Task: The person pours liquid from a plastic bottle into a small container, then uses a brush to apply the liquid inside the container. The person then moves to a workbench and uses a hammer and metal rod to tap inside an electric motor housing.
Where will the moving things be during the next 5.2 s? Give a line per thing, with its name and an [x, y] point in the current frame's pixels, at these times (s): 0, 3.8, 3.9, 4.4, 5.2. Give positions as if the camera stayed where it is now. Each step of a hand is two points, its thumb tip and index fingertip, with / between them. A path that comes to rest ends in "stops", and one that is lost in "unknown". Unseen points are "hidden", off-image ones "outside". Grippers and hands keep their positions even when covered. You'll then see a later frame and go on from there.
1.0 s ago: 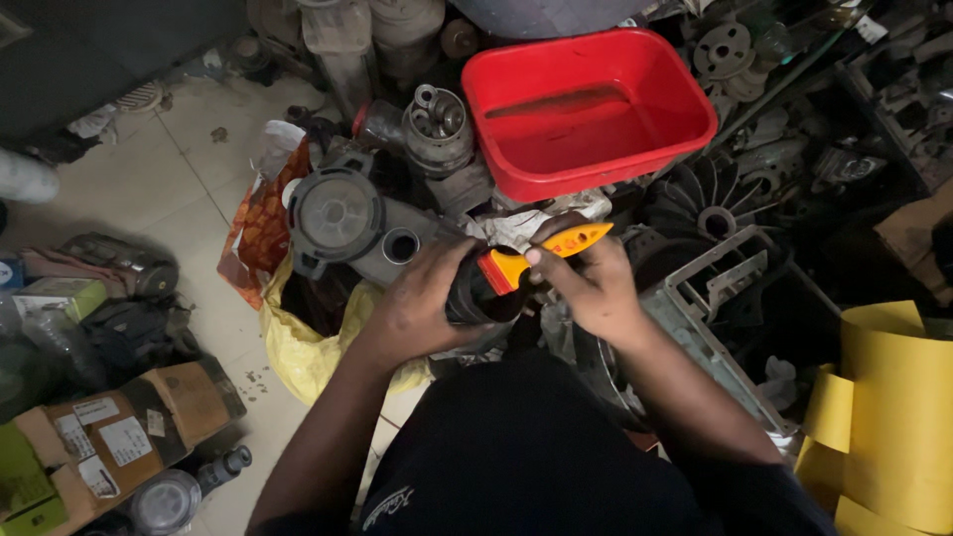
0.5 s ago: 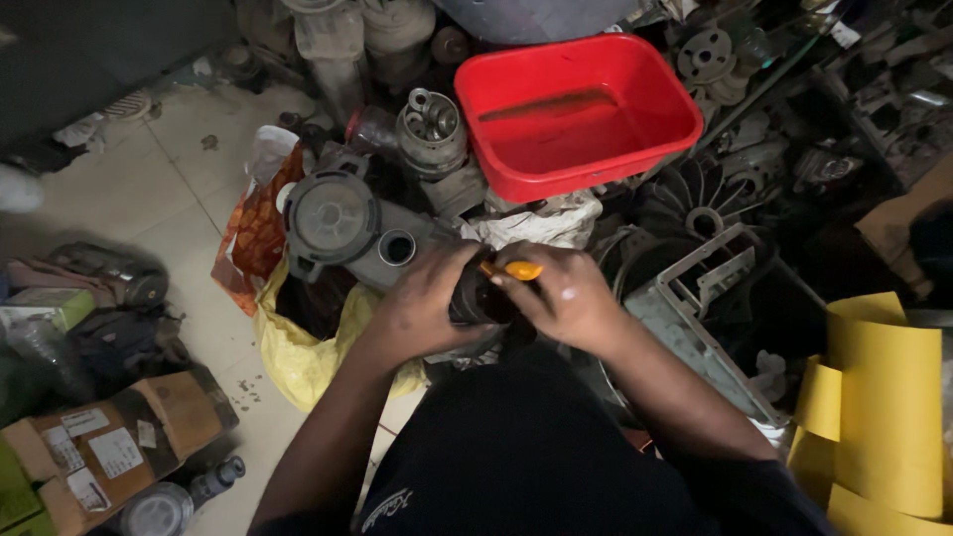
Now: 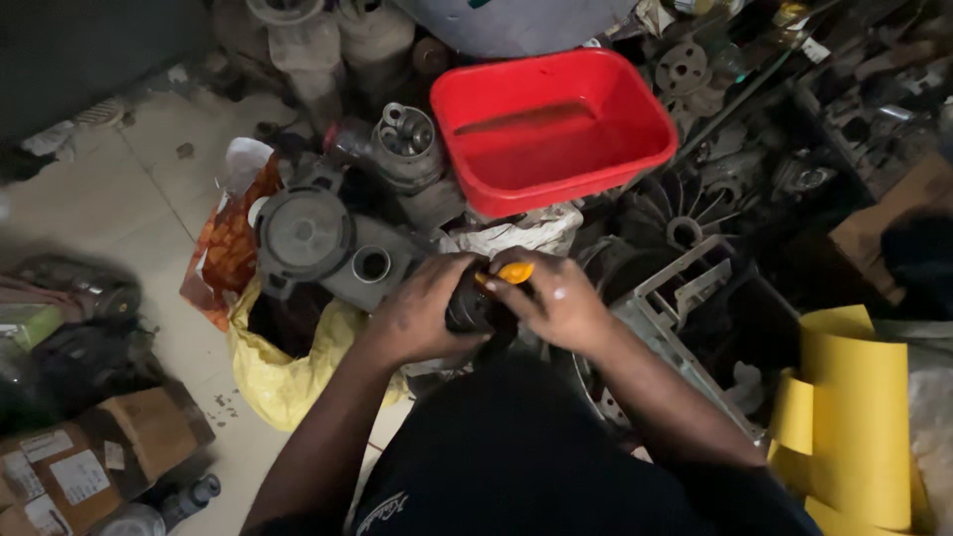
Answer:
left hand: [482, 338]/[471, 252] [557, 181]/[568, 136] [459, 248]/[454, 218] outside outside
right hand: [500, 283]/[500, 266] [624, 82]/[623, 71] [548, 137]/[545, 138] [30, 535]/outside outside

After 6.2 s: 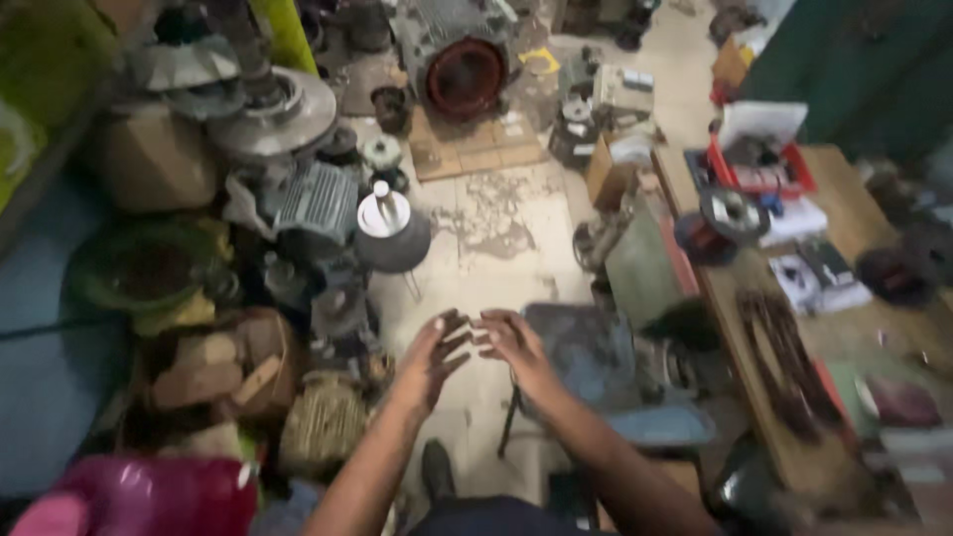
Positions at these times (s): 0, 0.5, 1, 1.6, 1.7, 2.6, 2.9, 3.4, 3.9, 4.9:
left hand: [437, 324]/[453, 313] [480, 152]/[492, 163] [491, 37]/[512, 52] outside outside outside outside outside outside outside
right hand: [503, 341]/[493, 324] [528, 169]/[527, 162] [515, 38]/[523, 19] outside outside outside outside outside outside outside

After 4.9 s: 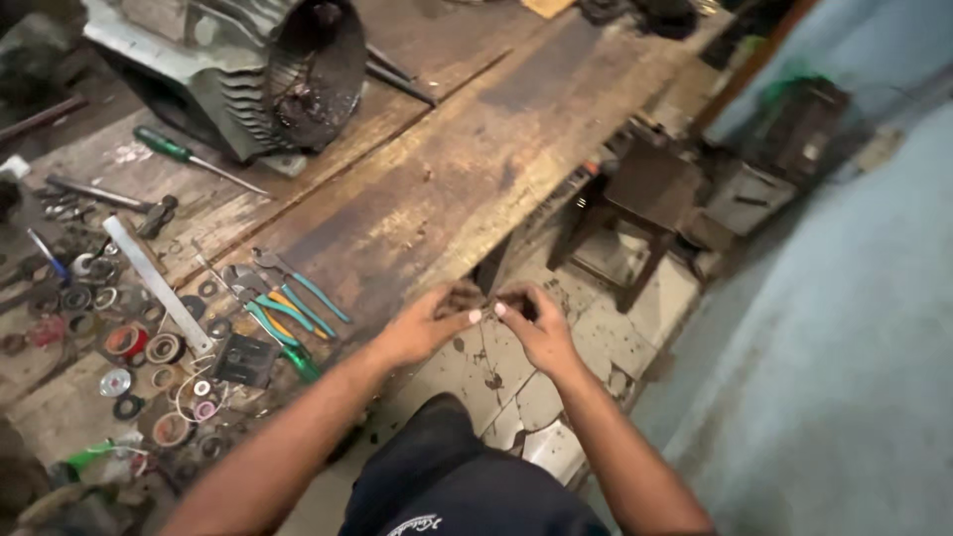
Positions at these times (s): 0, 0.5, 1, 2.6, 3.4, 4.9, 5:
dark wiping rag: hidden hidden hidden hidden [450, 198] [380, 248] [374, 250]
left hand: [473, 318]/[475, 294] [475, 230]/[471, 229] [494, 183]/[493, 187] [542, 140]/[527, 147] [488, 300]/[480, 297] [328, 342]/[317, 345] [329, 348]/[314, 354]
right hand: [503, 312]/[505, 299] [499, 202]/[498, 192] [552, 94]/[560, 77] unknown

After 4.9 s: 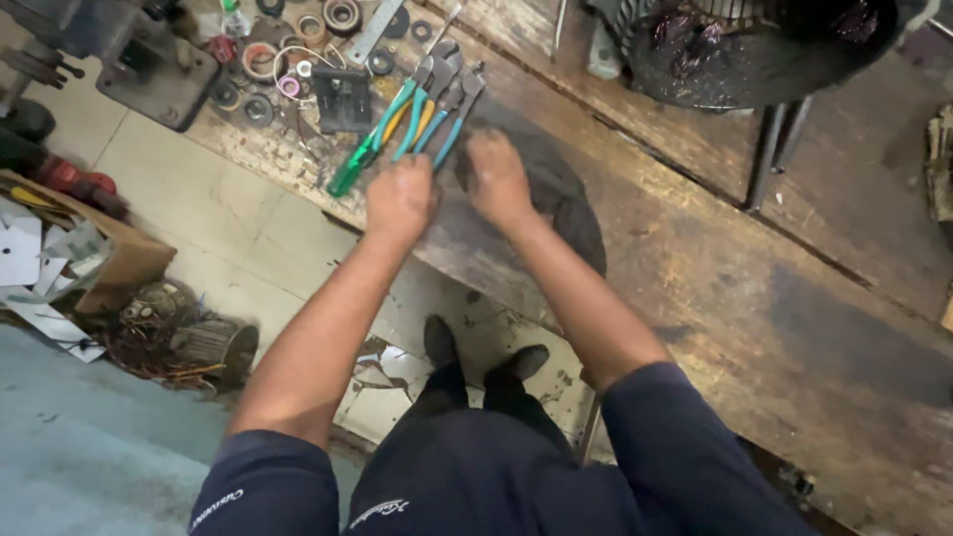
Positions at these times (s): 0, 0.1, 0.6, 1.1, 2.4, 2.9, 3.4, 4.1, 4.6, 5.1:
dark wiping rag: [551, 201] [546, 196] [532, 216] [597, 223] outside hidden hidden hidden hidden hidden
left hand: [425, 183]/[419, 173] [421, 186]/[410, 172] [426, 245]/[403, 229] [421, 377]/[412, 355] [662, 334]/[652, 308] [590, 239]/[571, 213] [644, 122]/[640, 88] [597, 56]/[591, 35] [627, 158]/[630, 132] [602, 111]/[663, 139]
right hand: [487, 167]/[482, 136] [483, 168]/[474, 140] [480, 206]/[470, 187] [556, 243]/[553, 226] outside [808, 222]/[817, 211] [679, 139]/[698, 116] [649, 95]/[647, 70] [694, 161]/[702, 142] [636, 177]/[661, 140]

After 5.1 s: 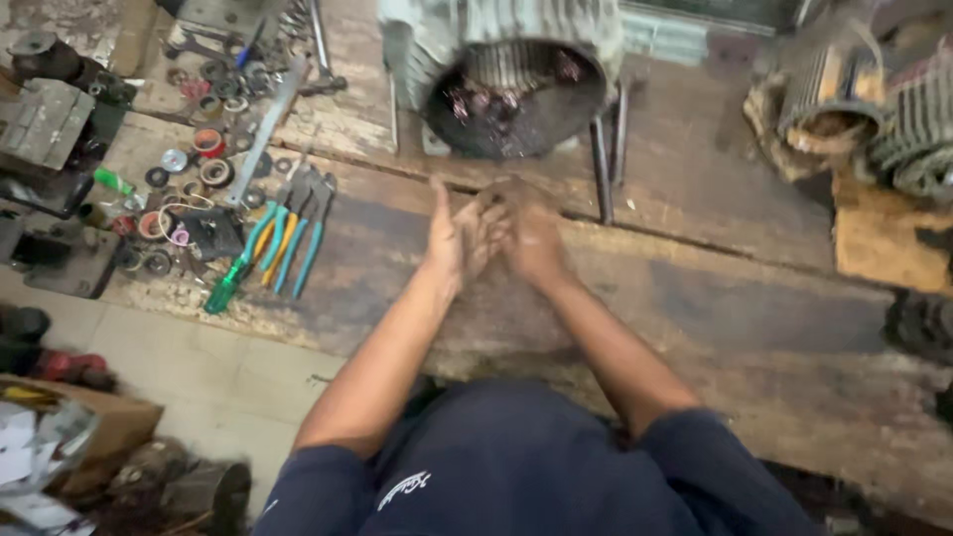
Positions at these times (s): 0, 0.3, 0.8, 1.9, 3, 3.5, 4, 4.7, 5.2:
left hand: [433, 187]/[502, 192] [407, 172]/[485, 177] [423, 145]/[403, 142] [172, 345]/[230, 330] outside outside/[2, 58] outside outside outside
right hand: [498, 229]/[507, 193] [495, 245]/[504, 212] [578, 331]/[588, 307] [203, 371]/[173, 341] outside outside outside outside outside/[567, 14]

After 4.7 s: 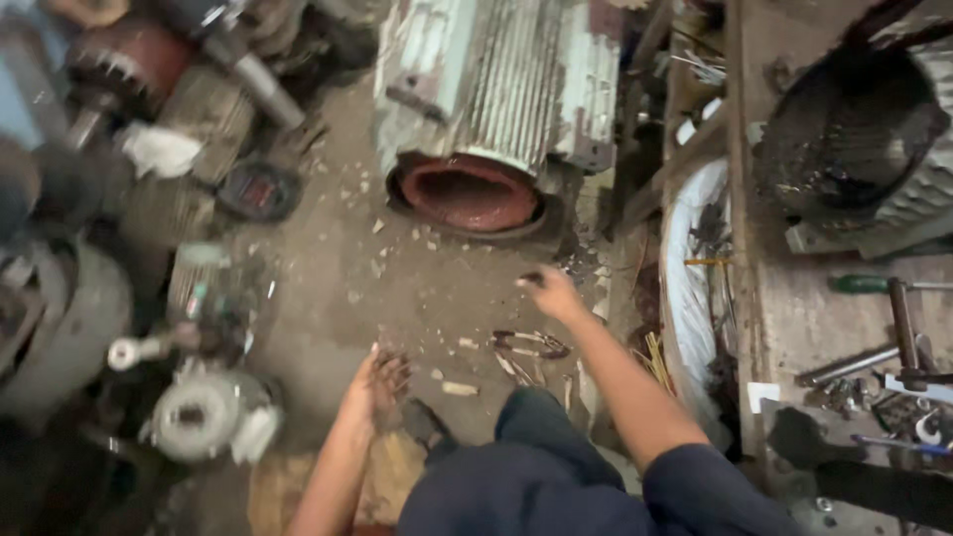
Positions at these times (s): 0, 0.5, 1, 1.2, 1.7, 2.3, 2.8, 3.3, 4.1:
long metal rod: [545, 82] [545, 82] [566, 84] [576, 80] [552, 245] outside outside outside outside
left hand: [374, 348]/[402, 353] [385, 265]/[403, 284] [377, 239]/[396, 258] [389, 229]/[400, 251] [541, 261]/[559, 272] outside outside outside outside
right hand: [499, 277]/[510, 268] [556, 153]/[565, 166] [558, 121]/[559, 139] [563, 138]/[563, 157] [563, 429]/[571, 423] outside outside outside outside

